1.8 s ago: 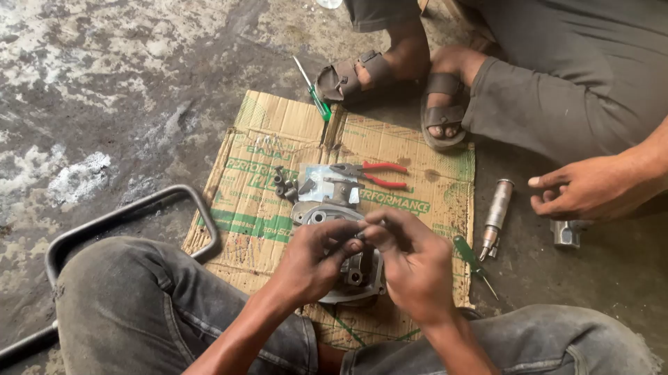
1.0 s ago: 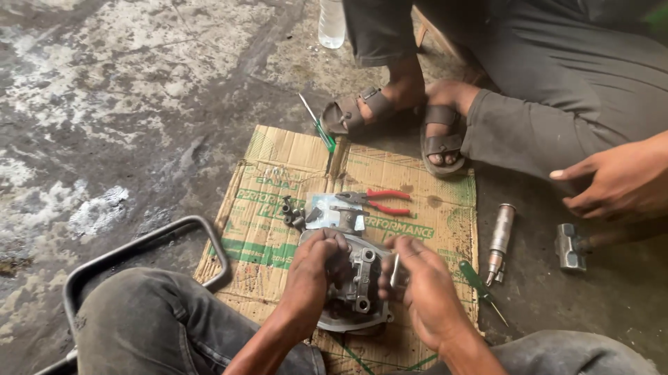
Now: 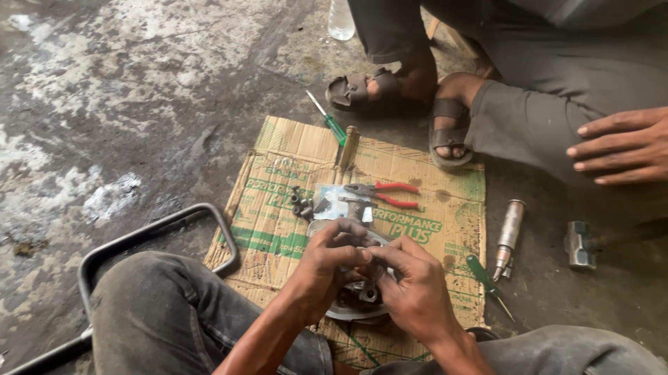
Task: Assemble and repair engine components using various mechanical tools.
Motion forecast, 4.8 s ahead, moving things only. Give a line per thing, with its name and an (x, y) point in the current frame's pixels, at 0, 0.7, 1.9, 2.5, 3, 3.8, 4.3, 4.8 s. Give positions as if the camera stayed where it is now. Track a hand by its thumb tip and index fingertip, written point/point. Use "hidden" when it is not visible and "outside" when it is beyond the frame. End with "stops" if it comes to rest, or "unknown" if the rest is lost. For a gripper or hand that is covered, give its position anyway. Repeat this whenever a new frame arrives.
short steel rocker pin: hidden hidden (378, 237) (410, 250) hidden hidden (428, 246) (404, 250)
left hand: (361, 254)/(360, 234) (366, 258)/(358, 236) (367, 248)/(363, 233) (355, 232)/(357, 224) (373, 220)/(370, 200) (405, 255)/(374, 210) (427, 256)/(427, 238) (376, 277)/(373, 232)
right hand: (366, 269)/(365, 252) (366, 272)/(359, 255) (400, 237)/(384, 248) (409, 230)/(395, 240) (423, 232)/(382, 206) (431, 226)/(378, 208) (454, 231)/(428, 223) (401, 228)/(365, 230)

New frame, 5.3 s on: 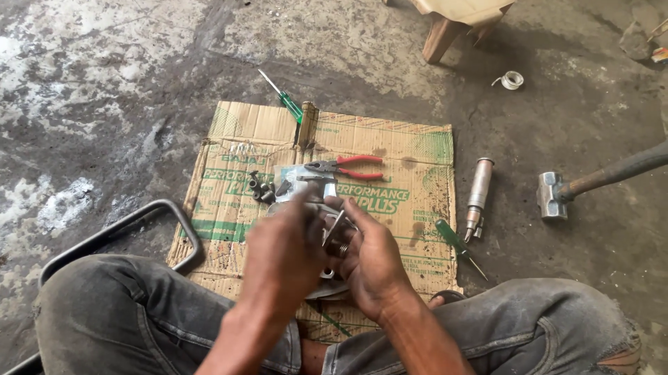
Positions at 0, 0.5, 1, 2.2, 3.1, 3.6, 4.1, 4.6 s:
short steel rocker pin: (334, 228) hidden hidden (306, 225) hidden hidden (273, 231) (238, 234)
short steel rocker pin: hidden hidden hidden (299, 230) hidden hidden (266, 236) (231, 239)
left hand: (318, 222)/(315, 188) (322, 239)/(312, 187) (331, 239)/(318, 179) (254, 199)/(305, 197) (215, 222)/(331, 206) (261, 209)/(340, 209) (242, 190)/(278, 199) (207, 194)/(242, 197)
right hand: (353, 201)/(325, 203) (346, 202)/(315, 208) (347, 201)/(312, 215) (315, 249)/(314, 229) (292, 240)/(333, 218) (340, 209)/(338, 223) (330, 82)/(303, 57) unknown

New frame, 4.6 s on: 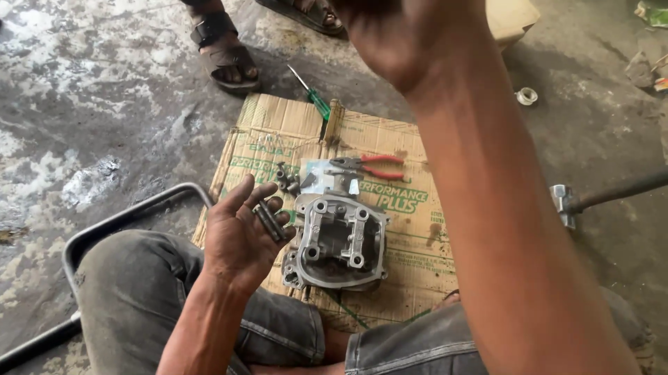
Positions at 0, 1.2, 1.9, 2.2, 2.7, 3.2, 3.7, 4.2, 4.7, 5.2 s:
aluminium engine cylinder head: (338, 242) (332, 243) (335, 246) (340, 274) (351, 292) (356, 289) (357, 291) (367, 293) stops
steel camshaft: hidden hidden (413, 242) (462, 231) (420, 238) (400, 245) (402, 244) (408, 250) (399, 279) (382, 276)
short steel rocker pin: (272, 220) hidden hidden hidden hidden hidden (367, 216) stops
short steel rocker pin: (266, 224) hidden hidden hidden hidden hidden (420, 227) stops
left hand: (246, 178)/(276, 185) (292, 212)/(301, 226) (342, 246)/(301, 234) (336, 253)/(311, 244) (345, 255)/(345, 255) (324, 182)/(323, 192) (335, 214)/(330, 224) (353, 226)/(347, 242) (364, 230)/(362, 247) (367, 231)/(363, 241)

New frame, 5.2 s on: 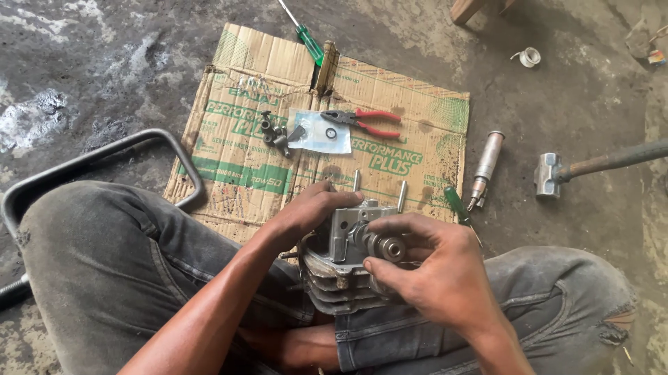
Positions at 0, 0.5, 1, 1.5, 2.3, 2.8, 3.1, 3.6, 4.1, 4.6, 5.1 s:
aluminium engine cylinder head: (348, 260) (349, 260) (349, 269) (345, 271) (345, 274) (344, 273) (344, 270) (350, 276) (350, 278) (351, 279) (350, 272)
steel camshaft: (378, 244) (377, 245) (371, 248) (363, 253) (360, 249) (357, 246) (359, 242) (358, 235) (357, 240) (359, 246) (359, 248)
left hand: (357, 195)/(348, 205) (358, 198)/(348, 205) (362, 204)/(350, 208) (357, 190)/(365, 213) (357, 193)/(364, 211) (351, 193)/(356, 208) (342, 191)/(352, 210) (338, 195)/(343, 216) stops
right hand: (371, 264)/(371, 225) (373, 274)/(370, 225) (365, 266)/(362, 228) (360, 267)/(359, 232) (359, 266)/(361, 243) (357, 265)/(361, 245) (358, 264)/(361, 240) (357, 259)/(361, 233) (356, 257)/(363, 234) (356, 262)/(365, 241) (357, 263)/(367, 243)

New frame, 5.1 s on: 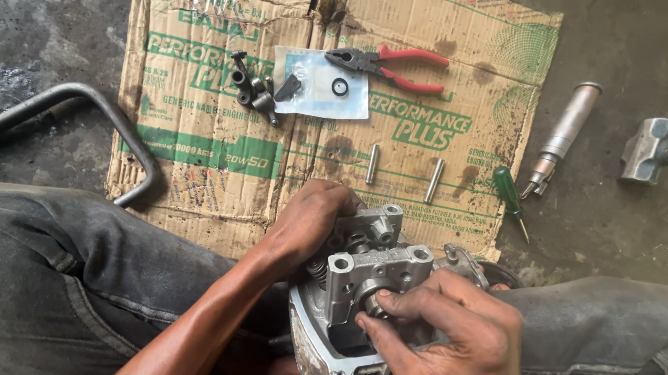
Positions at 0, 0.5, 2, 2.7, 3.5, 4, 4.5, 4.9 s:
aluminium engine cylinder head: (355, 297) (355, 295) (355, 297) (357, 288) (363, 298) (305, 187) (307, 194) (315, 215)
steel camshaft: (375, 302) (375, 299) (384, 343) outside (394, 374) outside outside outside
left hand: (348, 198)/(350, 225) (345, 199)/(350, 222) (352, 196)/(343, 223) (349, 197)/(346, 214) (363, 303)/(360, 229) (315, 229)/(254, 135) (319, 257)/(242, 179) (334, 250)/(262, 171)
right hand: (369, 323)/(387, 299) (370, 321)/(386, 297) (385, 314)/(389, 299) (397, 330)/(406, 304) outside/(393, 337) (364, 225)/(359, 219) (393, 195)/(374, 202) (356, 151)/(380, 161)

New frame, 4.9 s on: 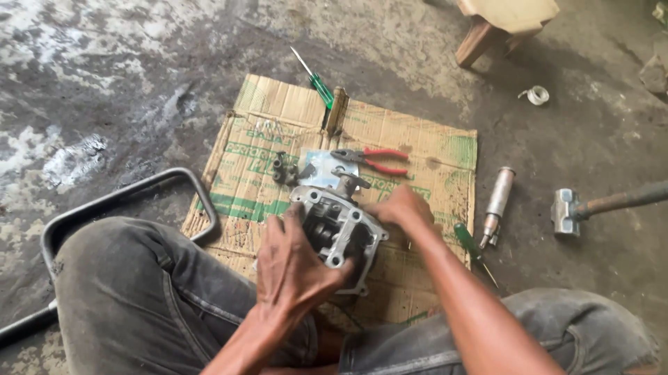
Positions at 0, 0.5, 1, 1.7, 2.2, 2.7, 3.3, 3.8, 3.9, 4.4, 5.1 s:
aluminium engine cylinder head: (334, 237) (337, 239) (342, 242) (345, 243) (347, 243) (340, 244) (340, 243) (340, 242) (341, 242) (343, 242) (348, 244)
steel camshaft: (327, 233) (327, 233) (327, 233) (327, 233) (327, 233) (344, 241) (344, 242) (343, 241) (343, 240) (343, 240) (350, 241)
short steel rocker pin: (411, 222) (411, 222) (411, 222) (439, 226) (460, 229) hidden hidden hidden hidden hidden (429, 244)
left hand: (348, 256)/(298, 201) (355, 265)/(303, 213) (365, 270)/(308, 210) (305, 198)/(304, 194) (319, 214)/(313, 205) (302, 225)/(309, 211) (303, 226)/(306, 210) (298, 229)/(306, 210) (300, 228)/(306, 210) (311, 231)/(311, 212) (272, 175)/(264, 170)
right hand: (365, 208)/(385, 215) (374, 191)/(390, 201) (441, 169)/(433, 155) (427, 190)/(423, 183) (465, 189)/(456, 185) (377, 250)/(377, 247) (379, 249)/(379, 245) (383, 248)/(378, 241) (379, 250)/(376, 242) (377, 252)/(374, 242) (423, 216)/(414, 207)

